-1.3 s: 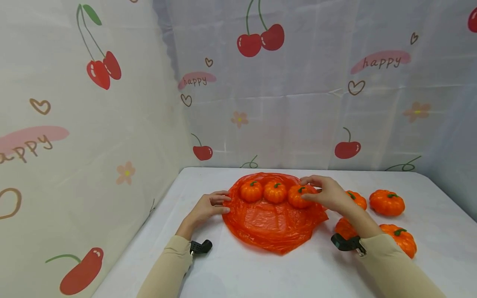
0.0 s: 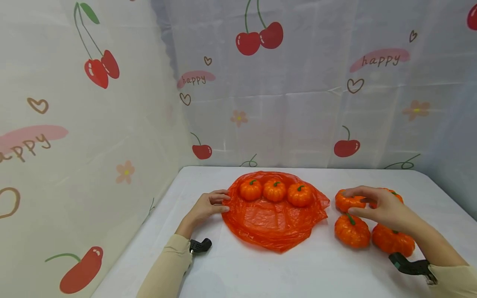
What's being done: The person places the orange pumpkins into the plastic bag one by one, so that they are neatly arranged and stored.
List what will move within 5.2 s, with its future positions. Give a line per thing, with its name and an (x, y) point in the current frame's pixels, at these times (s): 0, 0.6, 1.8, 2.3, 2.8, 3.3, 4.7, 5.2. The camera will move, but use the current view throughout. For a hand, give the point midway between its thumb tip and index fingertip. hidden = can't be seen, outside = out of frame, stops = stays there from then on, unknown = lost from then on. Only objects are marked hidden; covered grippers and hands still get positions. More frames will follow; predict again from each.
orange pumpkin: (393, 239) (393, 239) (393, 239) (394, 239) (393, 236) (393, 223) (340, 197) (319, 195)
right hand: (347, 203) (370, 209) (393, 235) (395, 240) (392, 235) (391, 221) (332, 196) (311, 194)

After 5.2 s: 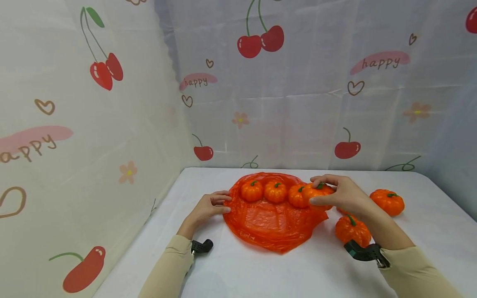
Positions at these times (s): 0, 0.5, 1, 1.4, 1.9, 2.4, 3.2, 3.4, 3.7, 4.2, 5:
orange pumpkin: (320, 195) (299, 193) (280, 191) (266, 192) (256, 198) (251, 206) stops
right hand: (312, 195) (293, 192) (275, 191) (261, 194) (251, 201) (246, 207) (247, 206) (251, 203) (263, 200) (287, 196) (328, 204)

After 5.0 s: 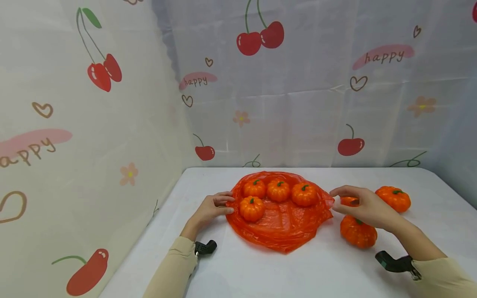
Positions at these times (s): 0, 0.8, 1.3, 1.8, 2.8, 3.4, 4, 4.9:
orange pumpkin: (359, 231) (359, 231) (360, 232) (360, 232) (349, 213) (325, 203) (304, 197) (283, 197)
right hand: (332, 202) (353, 220) (360, 227) (360, 227) (349, 208) (324, 201) (302, 194) (281, 195)

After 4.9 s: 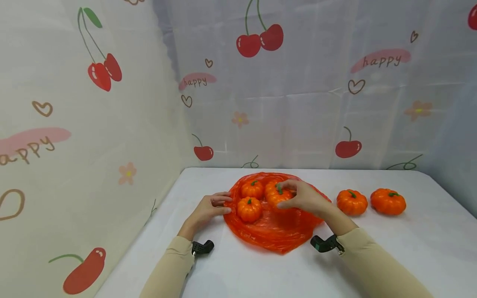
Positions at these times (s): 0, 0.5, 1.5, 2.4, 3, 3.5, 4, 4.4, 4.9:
orange pumpkin: (280, 198) (275, 206) (273, 208) (272, 204) stops
right hand: (279, 196) (274, 203) (273, 206) (280, 198) (299, 196) (327, 193) (356, 191) (376, 188) (391, 187)

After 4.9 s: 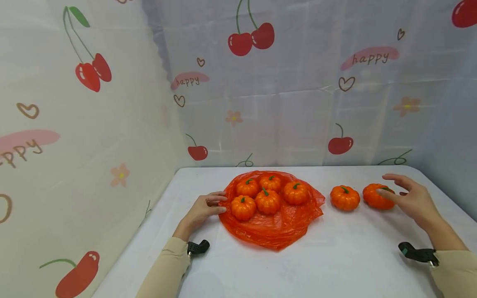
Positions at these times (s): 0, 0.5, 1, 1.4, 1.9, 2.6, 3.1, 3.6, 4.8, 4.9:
orange pumpkin: (379, 196) (379, 196) (380, 197) (380, 196) (378, 189) (369, 183) (350, 183) (330, 188) (304, 204) (302, 205)
right hand: (382, 182) (382, 188) (381, 190) (381, 191) (378, 185) (367, 181) (348, 182) (328, 189) (302, 205) (300, 205)

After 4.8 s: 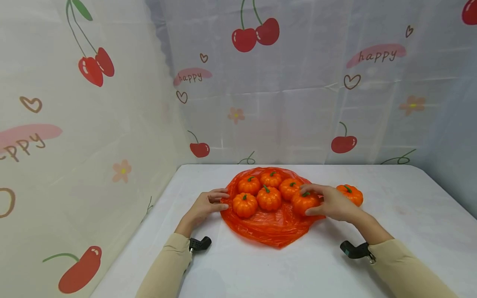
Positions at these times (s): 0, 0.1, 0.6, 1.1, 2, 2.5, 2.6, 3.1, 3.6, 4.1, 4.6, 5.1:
orange pumpkin: (306, 203) (304, 204) (297, 208) stops
orange pumpkin: (349, 196) (349, 196) (349, 196) (349, 196) (349, 196) (349, 196) (349, 196) (347, 197) (348, 196) (347, 188) (338, 183) (319, 185)
right hand: (304, 203) (302, 204) (296, 209) (296, 208) (328, 183) (341, 188) (342, 189) (344, 194) (345, 193) (343, 186) (335, 180) (316, 182)

